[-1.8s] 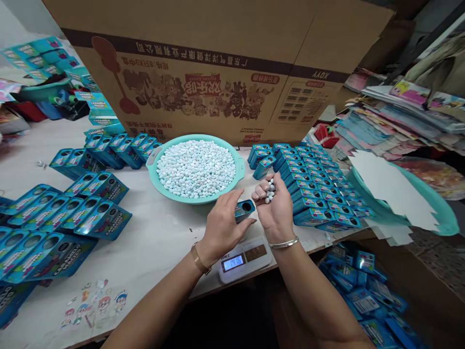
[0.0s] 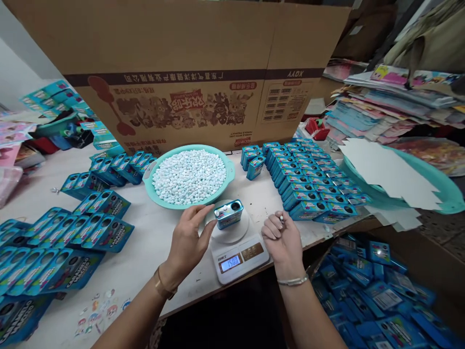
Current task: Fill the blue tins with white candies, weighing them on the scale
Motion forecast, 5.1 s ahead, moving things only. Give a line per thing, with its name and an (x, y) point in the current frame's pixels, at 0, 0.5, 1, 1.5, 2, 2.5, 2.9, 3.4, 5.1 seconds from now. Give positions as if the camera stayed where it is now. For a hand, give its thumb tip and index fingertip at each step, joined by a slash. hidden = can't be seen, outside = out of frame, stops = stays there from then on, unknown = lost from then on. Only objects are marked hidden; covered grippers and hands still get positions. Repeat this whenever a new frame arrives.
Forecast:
blue candy tin: (228, 214) (231, 213) (237, 209) (228, 214) (228, 214) (233, 211) (232, 211) (252, 193) (251, 173)
handful of white candies: (281, 220) (252, 186) (257, 184) (254, 184) (316, 199) (314, 249) hidden hidden hidden
left hand: (214, 220)/(216, 207) (225, 208)/(229, 208) (234, 205)/(237, 209) (200, 208)/(203, 207) (182, 236)/(151, 215) (232, 219)/(231, 188) (234, 216)/(232, 189) (254, 199)/(254, 186) (163, 249)/(162, 222)
right hand: (279, 209)/(280, 218) (254, 169)/(252, 182) (257, 173)/(256, 181) (254, 173)/(254, 183) (314, 186)/(316, 197) (312, 241)/(316, 250) (268, 200)/(262, 209) (293, 200)/(284, 206) (287, 249)/(282, 252)

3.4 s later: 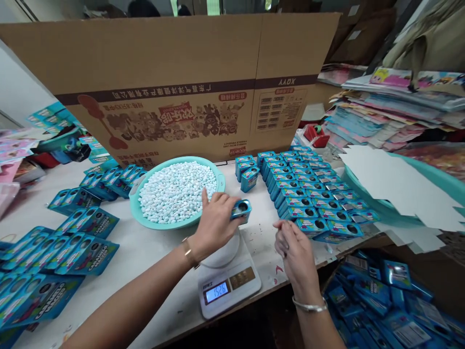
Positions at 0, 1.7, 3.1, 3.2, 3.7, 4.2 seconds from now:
blue candy tin: (240, 210) (248, 184) stops
blue candy tin: hidden (139, 266) (199, 224) (199, 224) (213, 224) (223, 216)
blue candy tin: hidden (128, 256) (138, 274) (133, 279) stops
handful of white candies: hidden hidden (188, 167) (190, 160) (214, 167) (226, 200)
left hand: (242, 217)/(242, 203) (138, 277)/(139, 245) (146, 277)/(127, 248) (145, 277)/(116, 251) (219, 229)/(211, 204) (226, 224)/(227, 212)
right hand: (283, 221)/(274, 227) (276, 280)/(274, 280) (176, 170)/(183, 170) (178, 156)/(186, 161) (211, 150)/(206, 157) (231, 171)/(227, 185)

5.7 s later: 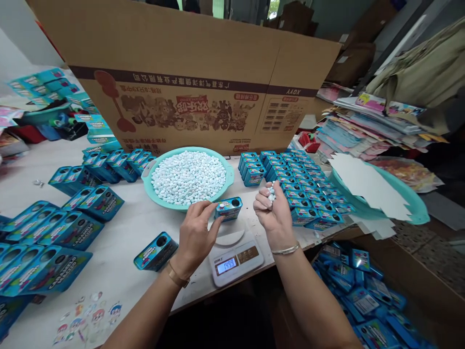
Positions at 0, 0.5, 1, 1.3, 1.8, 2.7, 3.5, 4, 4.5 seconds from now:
blue candy tin: (229, 209) (233, 204) (227, 209) (227, 209) (231, 207) (251, 190) (258, 182) stops
blue candy tin: (155, 252) (155, 252) (155, 252) (155, 252) (155, 252) (155, 252) (158, 249) (228, 216) (228, 214)
handful of white candies: (271, 195) (250, 183) (296, 213) (306, 244) hidden hidden (298, 254) (290, 235) (279, 211)
left hand: (221, 214)/(220, 203) (231, 210)/(233, 201) (184, 226)/(179, 214) (213, 221)/(201, 195) (230, 211)/(227, 191) (252, 195)/(251, 189) (168, 241)/(145, 224) (233, 220)/(231, 209) (189, 225)/(166, 202)
right hand: (274, 177)/(270, 186) (259, 162)/(251, 174) (297, 198)/(296, 208) (307, 229)/(305, 238) (252, 197)/(254, 209) (276, 197)/(276, 210) (296, 240)/(295, 248) (286, 221)/(289, 227) (279, 197)/(280, 203)

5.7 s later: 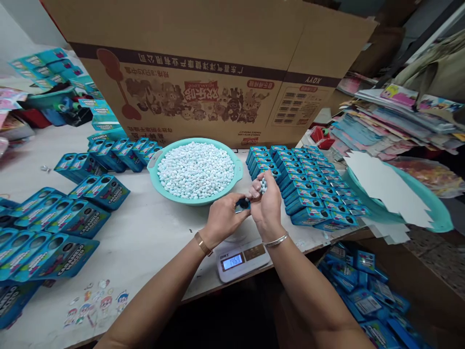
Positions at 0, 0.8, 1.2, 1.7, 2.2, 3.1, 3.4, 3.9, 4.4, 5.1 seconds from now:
blue candy tin: (242, 205) (236, 212) (236, 212) (243, 205) (235, 210) (235, 210) (235, 210) (237, 209) stops
handful of white candies: (262, 185) (310, 237) (282, 201) (267, 186) (314, 230) (306, 248) (298, 224) (279, 189) (265, 186) (272, 185)
left hand: (247, 209)/(249, 196) (171, 258)/(166, 246) (227, 227)/(222, 207) (246, 210)/(247, 198) (212, 224)/(205, 207) (226, 231)/(226, 209) (238, 229)/(234, 206) (255, 221)/(255, 202) (239, 215)/(239, 199) (240, 212)/(240, 198)
right hand: (269, 164)/(262, 178) (310, 220)/(310, 229) (285, 182)/(281, 195) (273, 166)/(265, 180) (314, 217)/(316, 226) (306, 237)/(306, 244) (298, 210)/(298, 220) (282, 176)/(280, 185) (271, 167)/(263, 181) (276, 166)/(268, 181)

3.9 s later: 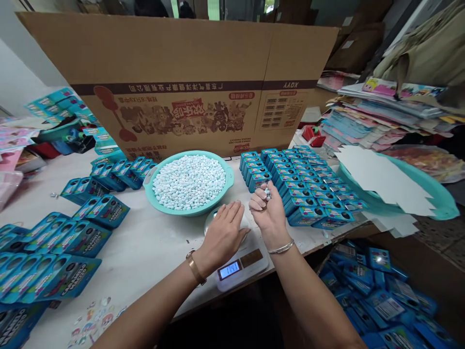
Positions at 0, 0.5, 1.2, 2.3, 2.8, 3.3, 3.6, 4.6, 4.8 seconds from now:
handful of white candies: (266, 192) (250, 190) (256, 189) (314, 259) (308, 249) (294, 219) (271, 206) (245, 203) (248, 200)
left hand: (247, 226)/(245, 207) (230, 221)/(228, 205) (230, 219)/(229, 204) (269, 221)/(276, 213) (252, 208)/(262, 199) (186, 213)/(183, 204) (176, 244)/(174, 233) (187, 251)/(189, 241) (186, 252)/(188, 241)
right hand: (268, 179)/(265, 188) (253, 172)/(248, 186) (257, 171)/(252, 185) (315, 245)/(313, 254) (306, 235)/(307, 245) (293, 205)/(294, 212) (270, 189)/(266, 201) (232, 202)/(233, 208) (235, 199)/(237, 206)

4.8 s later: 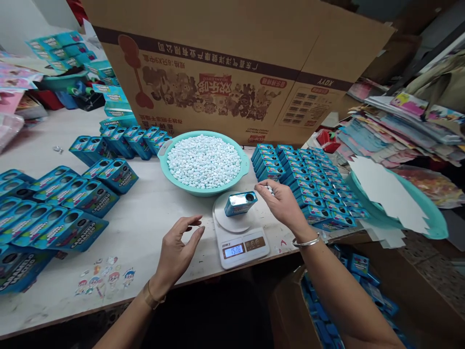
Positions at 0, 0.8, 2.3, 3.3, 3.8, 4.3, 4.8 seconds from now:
blue candy tin: (240, 204) (248, 200) (275, 183) (275, 183) (275, 183) hidden hidden
blue candy tin: (119, 175) (119, 175) (151, 192) (243, 198) (243, 198) (250, 194) (252, 191)
blue candy tin: (97, 171) (97, 171) hidden (179, 222) (161, 224) stops
handful of white candies: (270, 189) (294, 195) hidden (306, 247) (294, 217) (268, 181) (260, 183)
left hand: (201, 227)/(202, 218) (245, 210)/(247, 188) (151, 198)/(148, 175) (181, 225)/(180, 220) (224, 209)/(218, 182) (254, 198)/(255, 188) (255, 197)/(256, 185)
right hand: (257, 186)/(255, 193) (283, 188)/(276, 194) (319, 247)/(311, 248) (304, 231)/(303, 237) (296, 201)/(297, 208) (275, 163)/(273, 173) (266, 166)/(261, 173)

